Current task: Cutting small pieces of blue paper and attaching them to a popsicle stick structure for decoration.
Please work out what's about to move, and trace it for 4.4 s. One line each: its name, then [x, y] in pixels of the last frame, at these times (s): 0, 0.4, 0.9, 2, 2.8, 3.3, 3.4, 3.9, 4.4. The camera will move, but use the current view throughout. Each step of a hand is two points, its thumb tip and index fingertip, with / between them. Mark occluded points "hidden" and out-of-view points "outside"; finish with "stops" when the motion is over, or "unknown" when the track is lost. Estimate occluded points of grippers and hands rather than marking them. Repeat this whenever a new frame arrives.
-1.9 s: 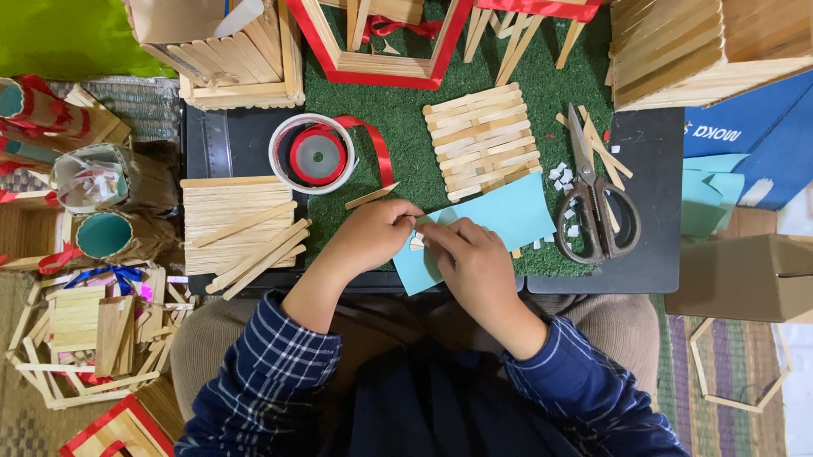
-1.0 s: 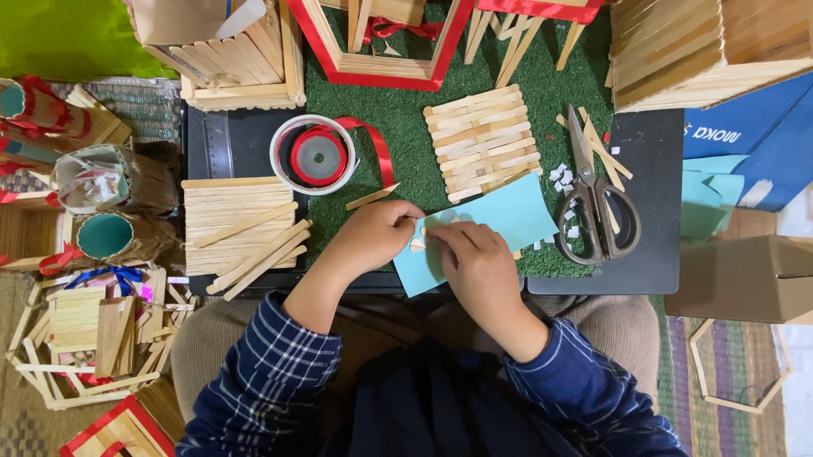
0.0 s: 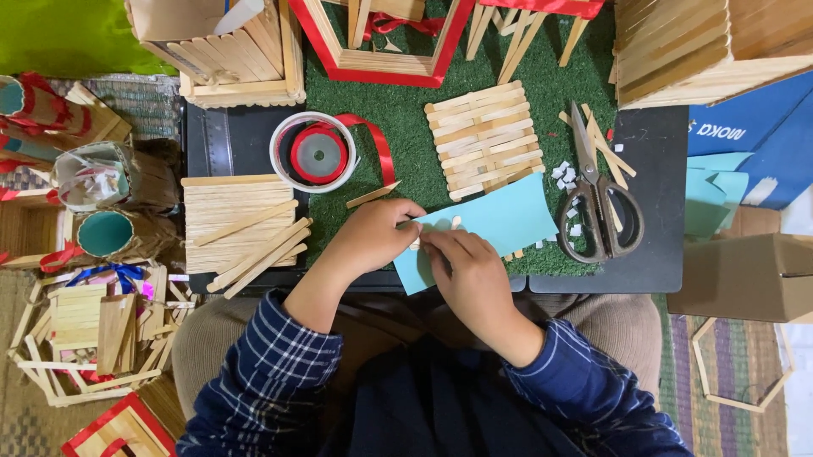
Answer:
right hand: [433, 247]/[426, 236] [432, 247]/[426, 236] [432, 248]/[426, 239] [442, 233]/[433, 221] [438, 235]/[428, 225] [432, 237]/[429, 230] [433, 238]/[428, 231] [463, 220]/[455, 211] [438, 238]/[435, 231]

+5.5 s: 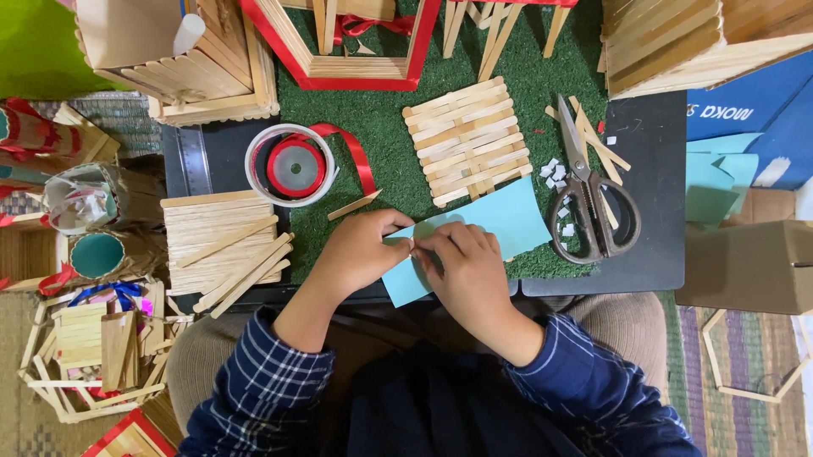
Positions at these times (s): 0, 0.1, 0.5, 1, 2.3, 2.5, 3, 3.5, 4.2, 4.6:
light blue paper strip: [466, 239] [466, 240] [468, 238] [472, 231] [390, 100] [445, 123] [517, 160] [499, 143] [448, 147] [429, 141]
small petal-shaped wood piece: hidden hidden hidden [411, 250] [394, 200] [421, 212] hidden hidden hidden hidden
left hand: [412, 244]/[411, 223] [414, 244]/[413, 223] [411, 240]/[414, 215] [407, 248]/[421, 213] [399, 203]/[382, 175] [419, 217]/[409, 191] [402, 211]/[424, 202] [439, 230]/[432, 212] [439, 231]/[432, 223] [451, 240]/[439, 228]
right hand: [420, 251]/[422, 244] [421, 251]/[422, 237] [416, 248]/[413, 233] [429, 242]/[419, 234] [459, 219]/[465, 220] [478, 231]/[470, 223] [490, 208]/[496, 183] [456, 218]/[447, 213] [457, 227]/[453, 223] [470, 226]/[464, 223]

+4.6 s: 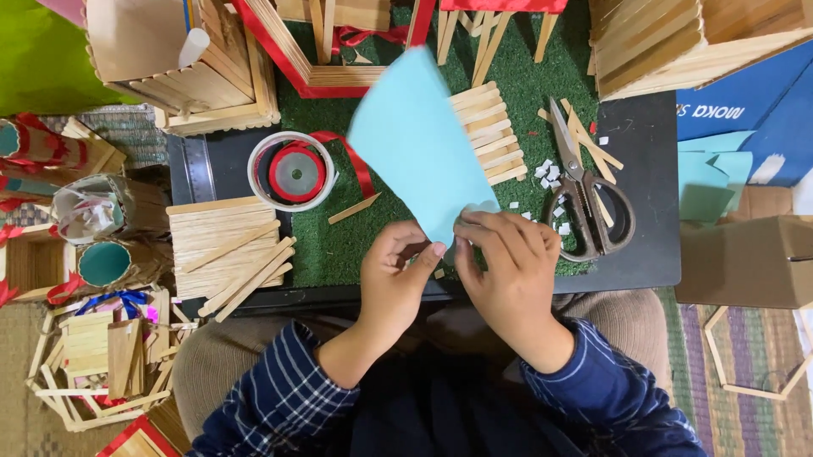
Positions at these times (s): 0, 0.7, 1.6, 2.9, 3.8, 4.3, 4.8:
light blue paper strip: [420, 150] [469, 175] [446, 177] [418, 180] [377, 128] [359, 112] [396, 137]
small petal-shaped wood piece: hidden hidden hidden hidden [419, 219] [363, 208] [381, 216]
left hand: [445, 245]/[434, 233] [439, 249]/[439, 243] [435, 251]/[438, 245] [436, 251]/[435, 243] [391, 226]/[390, 219] [339, 195]/[302, 151] [379, 220]/[376, 174]
right hand: [463, 231]/[456, 227] [463, 238]/[461, 241] [461, 241]/[458, 242] [463, 240]/[456, 241] [513, 230]/[508, 236] [466, 233]/[459, 225] [476, 220]/[468, 213]

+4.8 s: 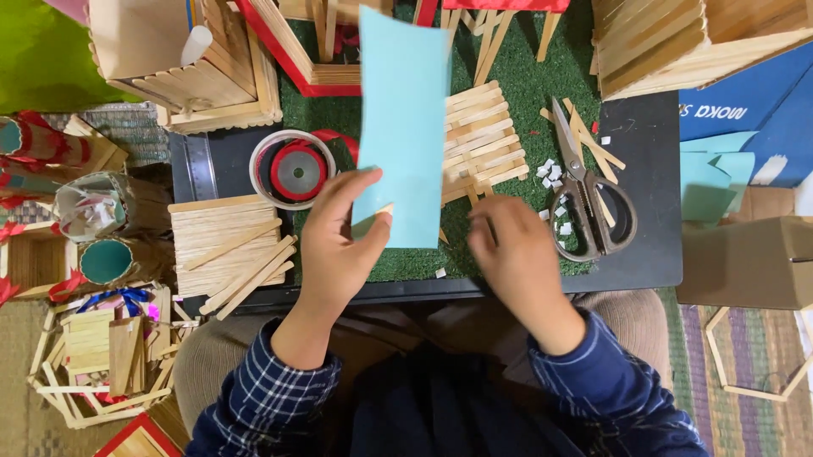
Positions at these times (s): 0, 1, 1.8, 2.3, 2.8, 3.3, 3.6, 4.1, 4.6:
light blue paper strip: [401, 132] [491, 190] [490, 189] [490, 190] [489, 189] [487, 188] [484, 190] [476, 193] [471, 192]
small petal-shaped wood piece: [386, 211] [432, 235] [435, 237] [436, 237] [435, 237] [433, 236] [429, 233] stops
small teardrop wood piece: [443, 236] [440, 227] [439, 226] [438, 230] [436, 231] [436, 231] [434, 230] [430, 230] [428, 228]
left hand: [384, 215]/[381, 169] [430, 236]/[441, 204] [433, 237]/[444, 205] [435, 238]/[445, 207] [436, 238]/[446, 208] [431, 235]/[443, 209] [425, 233]/[439, 206] stops
right hand: [480, 216]/[473, 209] [459, 226]/[452, 220] [454, 230]/[450, 225] [452, 232]/[449, 225] [451, 234]/[446, 231] [461, 235]/[446, 233] [455, 234]/[451, 227] [450, 236]/[445, 229] [446, 235]/[442, 228]

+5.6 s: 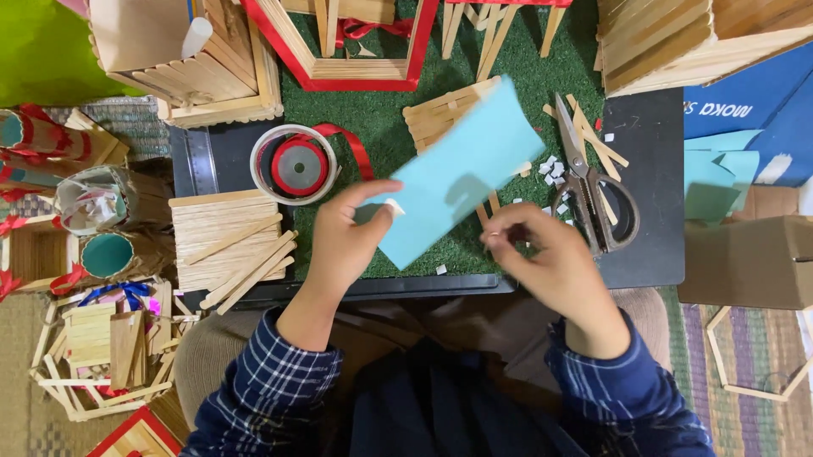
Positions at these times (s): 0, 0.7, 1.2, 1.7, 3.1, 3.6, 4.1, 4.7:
light blue paper strip: [455, 175] [477, 267] [476, 268] [478, 262] [477, 260] [476, 260] [482, 256] [485, 255]
small petal-shaped wood piece: [393, 209] [427, 254] [426, 256] [427, 251] [430, 242] [428, 240] [428, 240] [436, 239]
small teardrop wood piece: [396, 207] [429, 251] [429, 254] [430, 250] [432, 239] stops
left hand: [383, 211]/[399, 182] [421, 246]/[440, 236] [422, 253]/[445, 230] [428, 245]/[439, 204] [430, 244]/[434, 202] [431, 244]/[435, 200] [418, 220]/[438, 203] [433, 238]/[438, 210]
right hand: [492, 246]/[484, 231] [460, 254]/[448, 248] [461, 249]/[436, 250] [456, 242]/[439, 245] [445, 243]/[436, 232] [445, 244]/[436, 230] [447, 237]/[440, 227] [449, 238]/[443, 230]

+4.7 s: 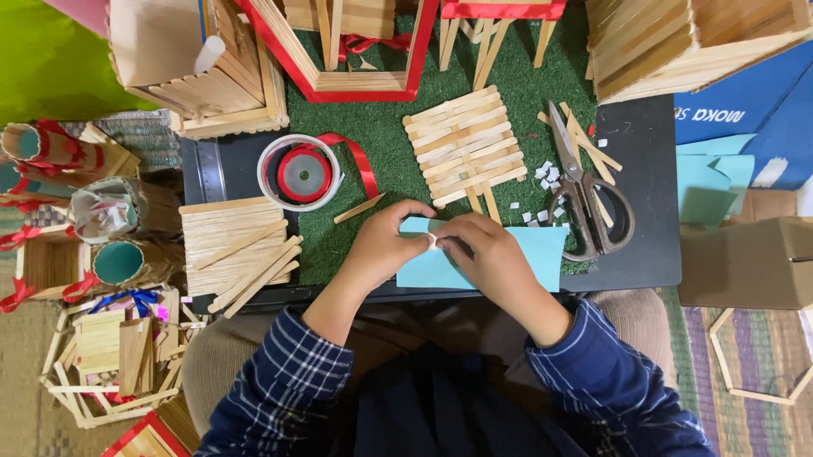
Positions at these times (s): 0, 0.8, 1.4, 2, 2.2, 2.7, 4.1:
light blue paper strip: [480, 256] [478, 215] [487, 218] [482, 223] [465, 224] [447, 233] [447, 233]
short pointed popsicle stick: [360, 208] [360, 208] [360, 208] [360, 208] [360, 208] [370, 206] [367, 182]
small petal-shaped wood piece: [432, 241] [434, 223] [437, 226] [435, 230] [418, 228] [392, 239] [392, 239]
small teardrop wood piece: [433, 239] [437, 220] [439, 222] [437, 226] [420, 225] [396, 234] [396, 234]
left hand: [429, 240]/[434, 214] [424, 218]/[421, 195] [425, 220]/[418, 198] [429, 226]/[423, 204] [413, 225]/[407, 203] [386, 232]/[395, 225] [364, 208]/[368, 192]
right hand: [444, 240]/[438, 232] [529, 221]/[516, 208] [467, 256]/[450, 242] [465, 257]/[456, 238] [471, 254]/[469, 237] [564, 227]/[549, 207] [578, 214]/[623, 212]

